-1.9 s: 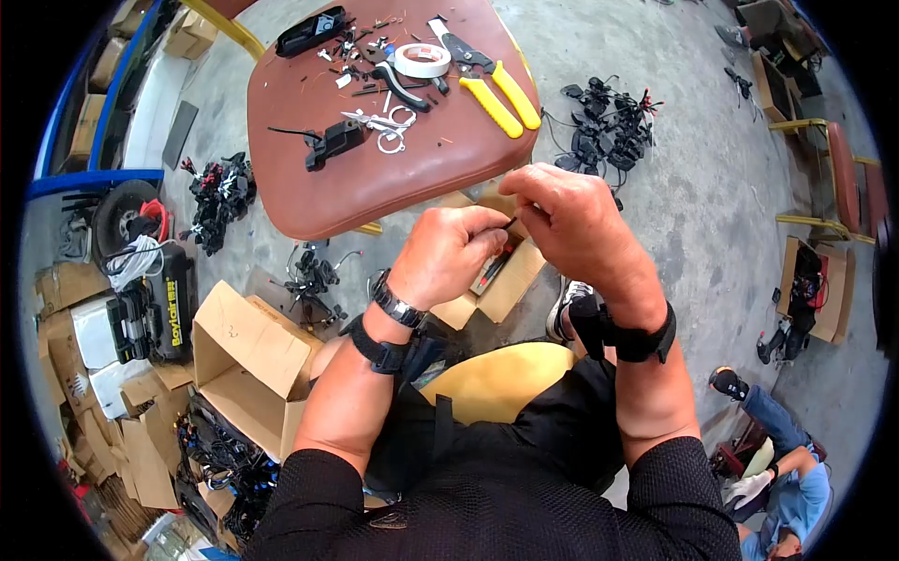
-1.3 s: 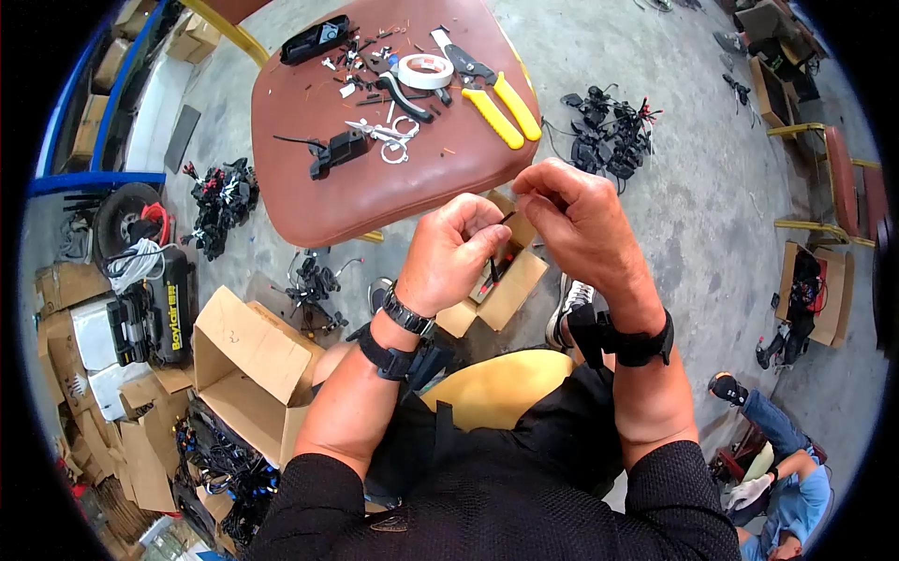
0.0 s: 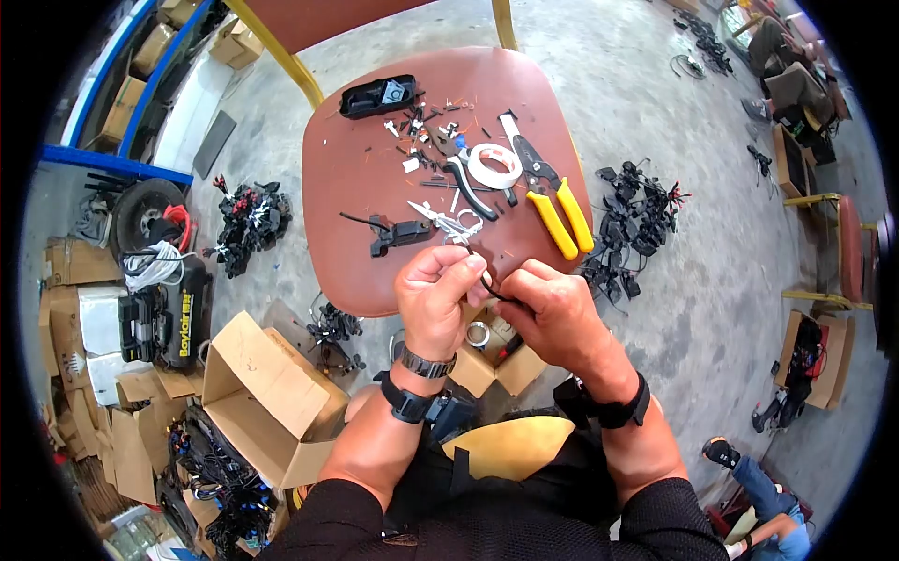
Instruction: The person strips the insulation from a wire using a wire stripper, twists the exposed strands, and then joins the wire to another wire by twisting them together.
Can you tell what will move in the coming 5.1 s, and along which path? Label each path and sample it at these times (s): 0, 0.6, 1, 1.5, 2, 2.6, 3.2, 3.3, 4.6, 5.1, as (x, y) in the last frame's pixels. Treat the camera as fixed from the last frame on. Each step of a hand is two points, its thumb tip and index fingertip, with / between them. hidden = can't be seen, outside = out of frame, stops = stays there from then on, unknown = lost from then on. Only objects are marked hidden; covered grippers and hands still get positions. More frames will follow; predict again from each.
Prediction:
short black wire with red connector: (485, 282) (498, 258) (526, 273) (543, 288) (545, 285) (555, 296) (549, 307) (553, 315) (497, 234) (491, 238)
left hand: (471, 260)/(470, 254) (500, 265)/(496, 250) (523, 287)/(521, 273) (542, 303)/(542, 295) (546, 307)/(548, 298) (546, 325)/(542, 311) (535, 346)/(534, 331) (533, 345)/(534, 333) (509, 330)/(502, 311) (515, 351)/(513, 350)
right hand: (501, 309)/(509, 296) (504, 302)/(506, 288) (540, 279)/(539, 250) (554, 267)/(556, 239) (555, 270)/(555, 241) (568, 276)/(564, 242) (568, 285)/(570, 242) (569, 292)/(569, 248) (505, 267)/(512, 254) (512, 254)/(513, 235)

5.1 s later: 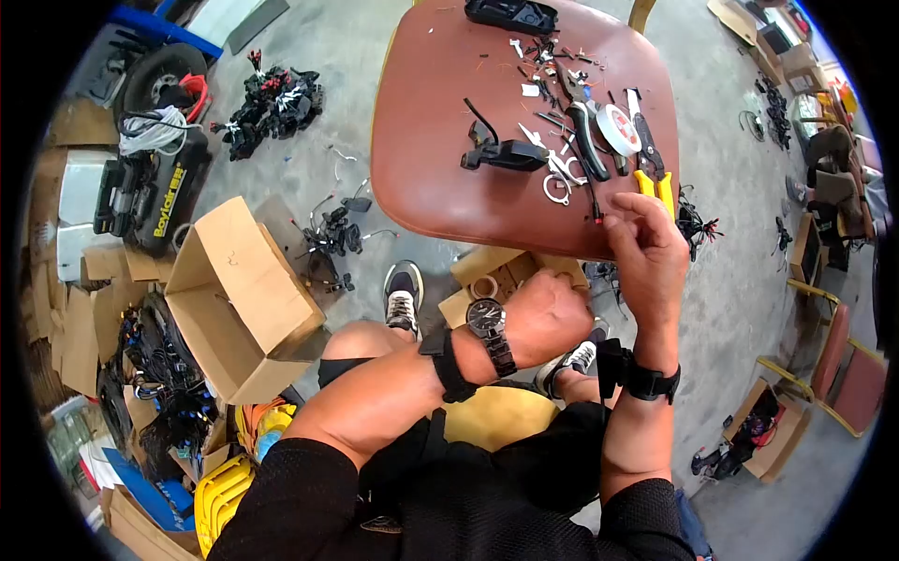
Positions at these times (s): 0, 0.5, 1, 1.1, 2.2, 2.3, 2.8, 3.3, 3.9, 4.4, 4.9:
yellow-handled wire stripper: (650, 165) (652, 172) (744, 202) (720, 219) (617, 263) (609, 266) (604, 275) (598, 276) stops
black plastic module with short cable: (507, 154) (507, 154) (507, 154) (507, 154) (525, 315) (526, 320) (538, 329) (551, 330) (533, 328) stops
left hand: (568, 320)/(565, 318) (591, 328)/(576, 322) (499, 160)/(482, 179) (476, 145)/(463, 155) (575, 268)/(587, 266) (575, 276)/(585, 274) (573, 285)/(585, 273) (578, 300)/(593, 283) (570, 298)/(577, 288) (573, 297)/(576, 289) (583, 295)/(574, 287)
right hand: (612, 223)/(621, 205) (649, 223)/(675, 190) (750, 273)/(720, 195) (706, 261)/(684, 208) (612, 318)/(610, 289) (612, 320)/(611, 289) (626, 320)/(652, 273) (629, 317)/(647, 274) (631, 318)/(643, 280) stops

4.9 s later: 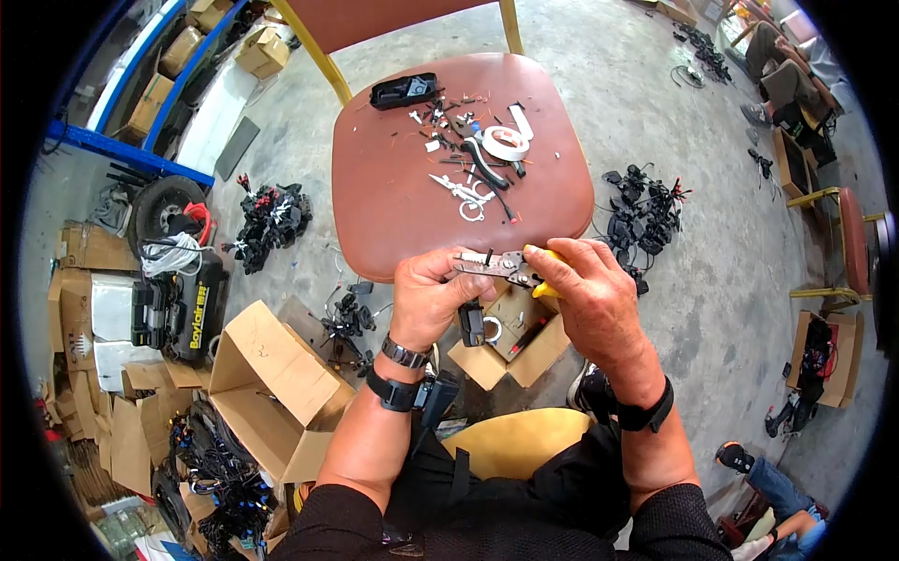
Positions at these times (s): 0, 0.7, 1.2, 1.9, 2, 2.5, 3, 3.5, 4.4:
yellow-handled wire stripper: (518, 266) (514, 267) (532, 271) (544, 252) (543, 252) (543, 252) (552, 274) (543, 290) (547, 321)
black plastic module with short cable: (472, 324) (469, 315) (486, 314) (504, 295) (502, 296) (499, 300) (509, 324) (501, 336) (510, 358)
left hand: (488, 275)/(488, 275) (487, 266)/(486, 271) (504, 272)/(504, 275) (519, 256)/(524, 250) (520, 256)/(527, 254) (519, 253)/(525, 259) (528, 278)/(532, 284) (517, 290)/(516, 296) (516, 326)/(516, 319)
right hand: (559, 280)/(534, 249) (558, 287)/(529, 250) (544, 297)/(541, 248) (560, 260)/(558, 241) (558, 258)/(558, 240) (561, 258)/(552, 233) (573, 278)/(566, 253) (571, 301)/(561, 274) (529, 345)/(527, 300)

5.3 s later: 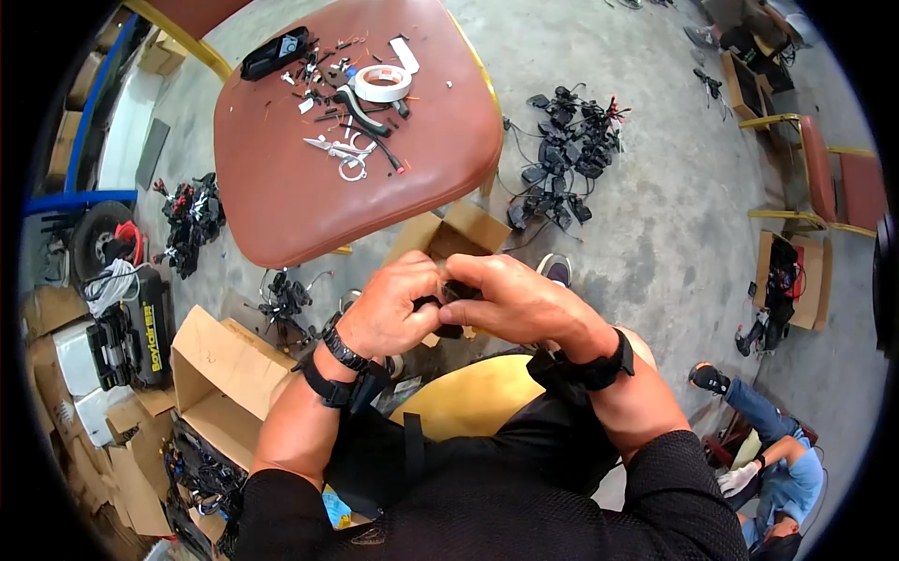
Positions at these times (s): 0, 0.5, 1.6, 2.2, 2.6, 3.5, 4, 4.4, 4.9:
yellow-handled wire stripper: (461, 292) (473, 389) (529, 296) (492, 278) (443, 233) (413, 172) (392, 167) (390, 175) (377, 171)
black plastic module with short cable: (448, 328) hidden (423, 355) (454, 354) (432, 324) (408, 273) (393, 270) (399, 280) (386, 278)
left hand: (438, 310)/(432, 301) (450, 411)/(450, 408) (439, 318)/(418, 336) (471, 314)/(460, 302) (435, 275)/(432, 253) (409, 217)/(410, 202) (386, 214)/(390, 198) (388, 223)/(387, 206) (376, 222)/(378, 203)
right hand: (447, 318)/(459, 294) (466, 415)/(460, 404) (517, 254)/(514, 274) (493, 200)/(474, 214) (451, 189)/(448, 156) (419, 114)/(421, 110) (437, 111)/(438, 104) (463, 141)/(459, 115) (444, 122)/(431, 84)

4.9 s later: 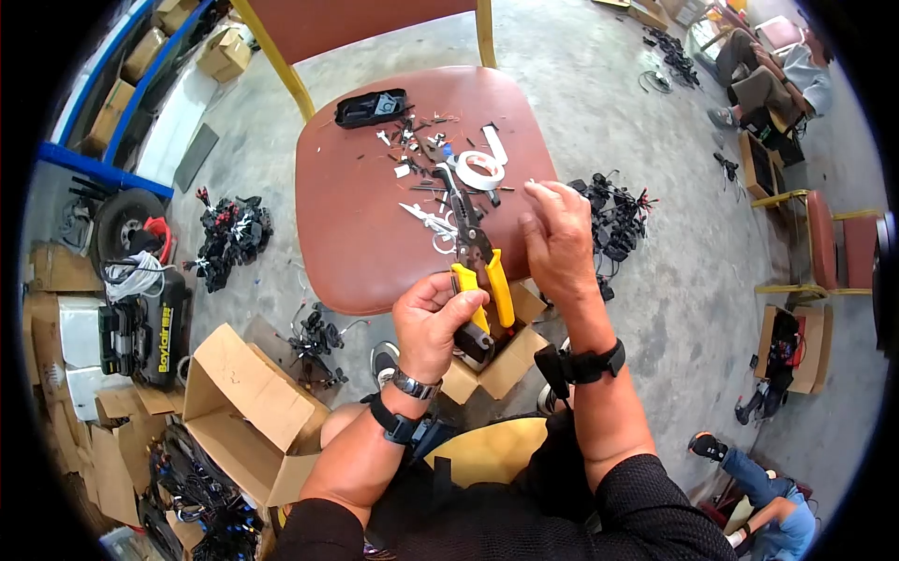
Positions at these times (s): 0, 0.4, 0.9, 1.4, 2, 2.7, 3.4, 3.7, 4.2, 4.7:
yellow-handled wire stripper: (475, 251) (499, 229) (525, 214) stops
black plastic module with short cable: (473, 342) (485, 332) (481, 341) (498, 362) (516, 382) (510, 375) (506, 366) (506, 367) (507, 367) (500, 372)
left hand: (473, 295)/(471, 279) (481, 282)/(481, 268) (477, 291)/(480, 296) (508, 318)/(507, 321) (523, 342)/(523, 336) (515, 335)/(515, 329) (505, 321)/(508, 323) (504, 322)/(507, 324) (510, 323)/(508, 322) (505, 328)/(502, 327)
right hand: (532, 218)/(527, 185) (517, 242)/(508, 218) (532, 233)/(535, 200) (523, 288)/(513, 280) (540, 311)/(529, 314) (532, 300)/(521, 309) (544, 289)/(539, 290) (537, 300)/(539, 292) (525, 316)/(525, 309) (519, 321)/(521, 312)

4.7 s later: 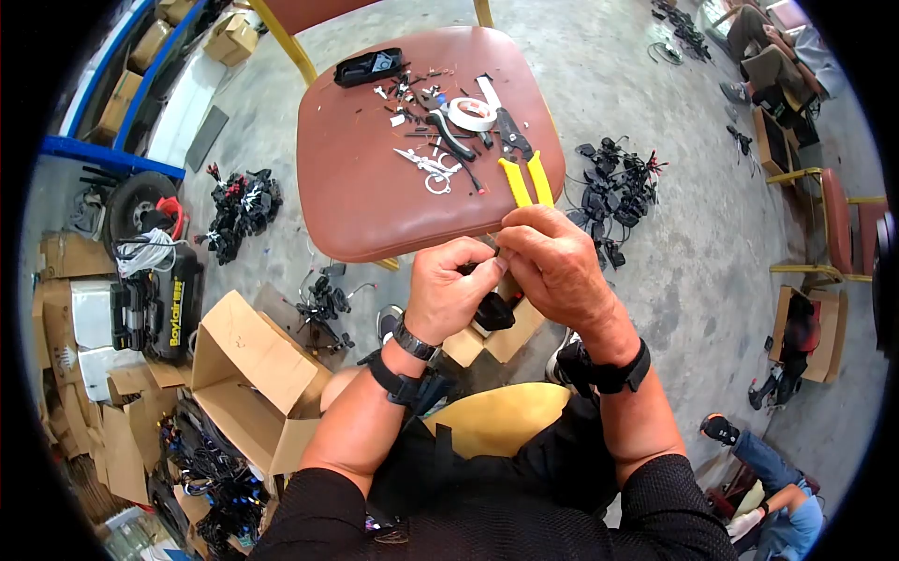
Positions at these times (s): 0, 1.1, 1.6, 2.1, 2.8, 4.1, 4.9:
yellow-handled wire stripper: (517, 149) (517, 149) (517, 149) (518, 153) (498, 231) (477, 263) (472, 263)
black plastic module with short cable: (493, 313) (487, 272) (486, 236) (464, 217) (424, 259) (425, 267) (430, 267)
left hand: (498, 265)/(495, 264) (468, 232)/(474, 234) (465, 204)/(470, 194) (438, 195)/(444, 193) (410, 224)/(422, 217) (423, 256)/(421, 243) (426, 258)/(420, 247)
right hand: (510, 253)/(510, 241) (509, 238)/(505, 225) (505, 218)/(499, 220) (522, 191)/(535, 138) (489, 275)/(475, 251) (488, 290)/(479, 261) (488, 293)/(480, 258)

